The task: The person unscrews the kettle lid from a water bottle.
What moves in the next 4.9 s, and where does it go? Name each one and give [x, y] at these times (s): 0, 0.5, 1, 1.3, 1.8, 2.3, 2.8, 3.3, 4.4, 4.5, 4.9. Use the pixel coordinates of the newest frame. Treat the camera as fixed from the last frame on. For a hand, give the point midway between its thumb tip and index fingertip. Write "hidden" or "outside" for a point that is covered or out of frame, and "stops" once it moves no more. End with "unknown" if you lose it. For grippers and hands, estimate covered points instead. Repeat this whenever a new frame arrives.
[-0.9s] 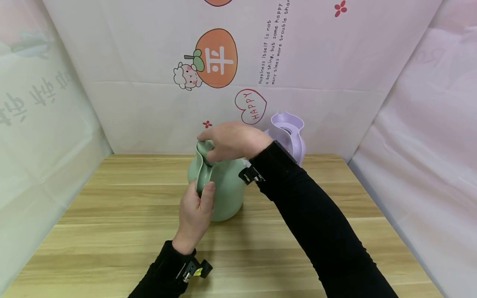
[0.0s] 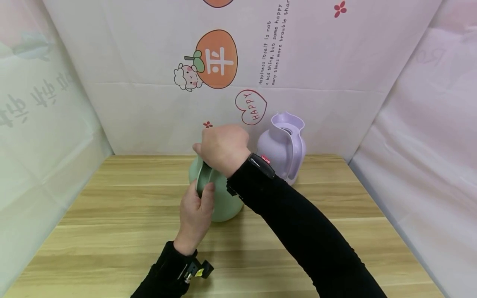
right hand: [210, 153] [211, 152] [212, 152] [211, 151] [211, 150] [210, 151] [204, 147] [203, 147] [203, 143] [204, 142] [210, 148]

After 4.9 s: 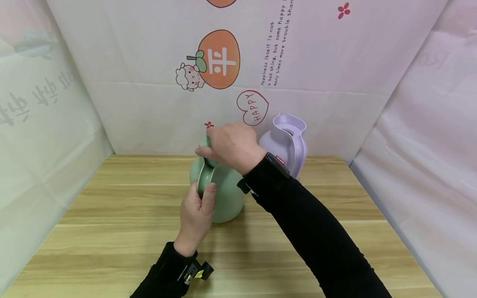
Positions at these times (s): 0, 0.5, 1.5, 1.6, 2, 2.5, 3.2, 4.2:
right hand: [212, 149] [214, 151] [211, 148] [210, 149] [211, 149] [201, 137] [214, 150] [209, 147]

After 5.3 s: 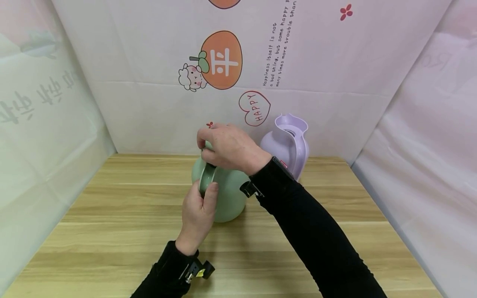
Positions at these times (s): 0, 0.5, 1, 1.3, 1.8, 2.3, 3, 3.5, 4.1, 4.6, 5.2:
right hand: [210, 150] [208, 144] [215, 148] [217, 147] [218, 147] [218, 150] [214, 153] [209, 148] [209, 150] [211, 153] [210, 137]

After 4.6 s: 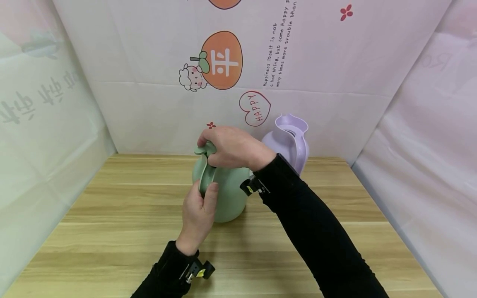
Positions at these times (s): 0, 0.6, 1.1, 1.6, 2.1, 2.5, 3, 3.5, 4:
right hand: [211, 153] [210, 137] [215, 151] [210, 145] [212, 144] [211, 145] [209, 147] [202, 139] [213, 150]

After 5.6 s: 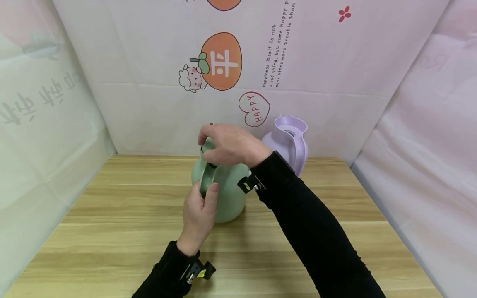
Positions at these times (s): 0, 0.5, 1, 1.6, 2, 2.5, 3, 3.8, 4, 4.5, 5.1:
right hand: [211, 150] [211, 152] [209, 149] [214, 146] [218, 148] [213, 145] [208, 142] [209, 149] [208, 151] [206, 139] [219, 149]

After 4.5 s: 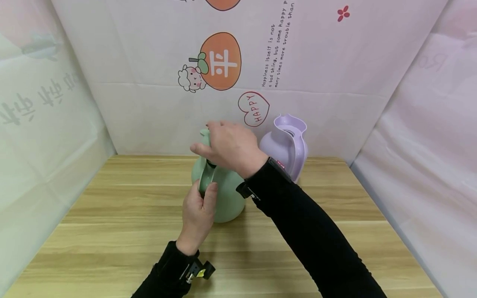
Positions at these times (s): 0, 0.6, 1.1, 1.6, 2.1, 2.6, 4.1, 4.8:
right hand: [206, 139] [218, 148] [217, 150] [207, 146] [206, 148] [209, 151] [214, 141] [213, 150]

